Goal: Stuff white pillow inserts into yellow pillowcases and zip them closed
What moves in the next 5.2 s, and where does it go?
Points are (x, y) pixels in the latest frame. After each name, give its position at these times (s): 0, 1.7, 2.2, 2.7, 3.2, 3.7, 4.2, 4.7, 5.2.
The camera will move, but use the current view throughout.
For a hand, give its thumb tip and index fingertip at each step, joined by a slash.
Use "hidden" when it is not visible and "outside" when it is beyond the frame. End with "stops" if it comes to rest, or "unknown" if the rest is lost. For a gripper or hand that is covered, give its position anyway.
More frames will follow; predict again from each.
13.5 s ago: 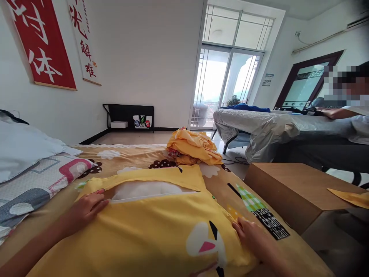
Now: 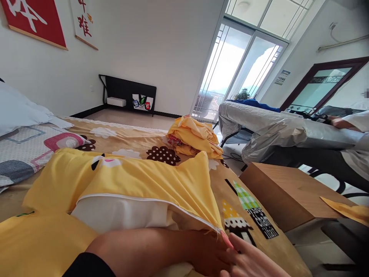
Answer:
yellow cartoon pillowcase: (121, 204) (132, 215) (138, 206) (143, 207) (147, 203) (149, 203) (151, 200) (146, 202) (138, 199)
white pillow insert: (127, 216) (130, 197) (134, 165) (142, 184) (152, 185) (156, 186) (153, 186) (141, 184) (140, 186)

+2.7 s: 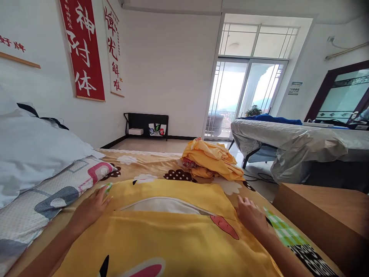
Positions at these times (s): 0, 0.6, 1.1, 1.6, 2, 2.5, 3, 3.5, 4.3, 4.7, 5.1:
yellow cartoon pillowcase: (164, 231) (167, 229) (170, 228) (172, 226) (167, 227) (159, 224) (159, 218) (158, 218) (155, 218) (158, 217) (158, 217)
white pillow insert: (163, 206) (172, 209) (175, 210) (172, 210) (161, 207) (160, 209) (168, 206) (163, 207) stops
left hand: (110, 196)/(109, 188) (155, 208)/(160, 192) (147, 206)/(147, 194) (143, 205)/(144, 194) (118, 210)/(119, 202) (120, 213)/(108, 214) (113, 203)/(106, 212) stops
right hand: (237, 202)/(235, 199) (206, 217)/(204, 198) (217, 214)/(207, 200) (218, 222)/(219, 220) (216, 224)/(219, 220) (213, 220)/(217, 219) (116, 220)/(121, 218) (116, 225)/(114, 223) (113, 213)/(111, 217) stops

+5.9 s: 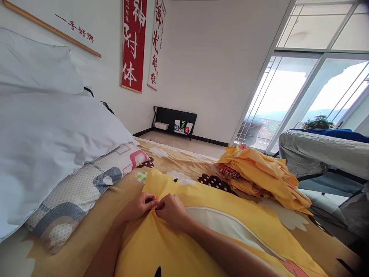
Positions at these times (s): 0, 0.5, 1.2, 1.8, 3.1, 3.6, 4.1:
yellow cartoon pillowcase: (214, 237) (214, 238) (211, 237) (209, 240) (215, 240) (211, 229) (220, 237)
left hand: (160, 202)/(152, 209) (159, 200)/(152, 209) (157, 204)/(151, 209) (152, 205)/(147, 206) (140, 200)/(137, 203) unknown
right hand: (159, 211)/(156, 212) (160, 210)/(159, 214) (160, 204)/(158, 208) (174, 211)/(170, 215) (303, 267)/(299, 270) (328, 270)/(327, 273) (308, 241)/(295, 232)

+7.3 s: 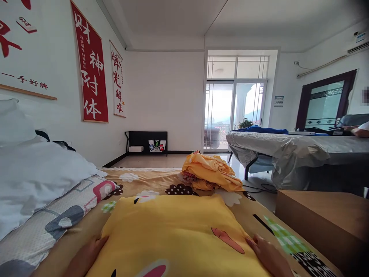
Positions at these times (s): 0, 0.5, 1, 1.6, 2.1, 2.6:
yellow cartoon pillowcase: (170, 239) (170, 249) (172, 243) (170, 243) (172, 245) (167, 228)
left hand: (107, 235)/(104, 238) (91, 258)/(88, 267) (146, 190)/(148, 184) (138, 204)/(138, 204) (125, 206)/(124, 207) (113, 197)/(114, 204)

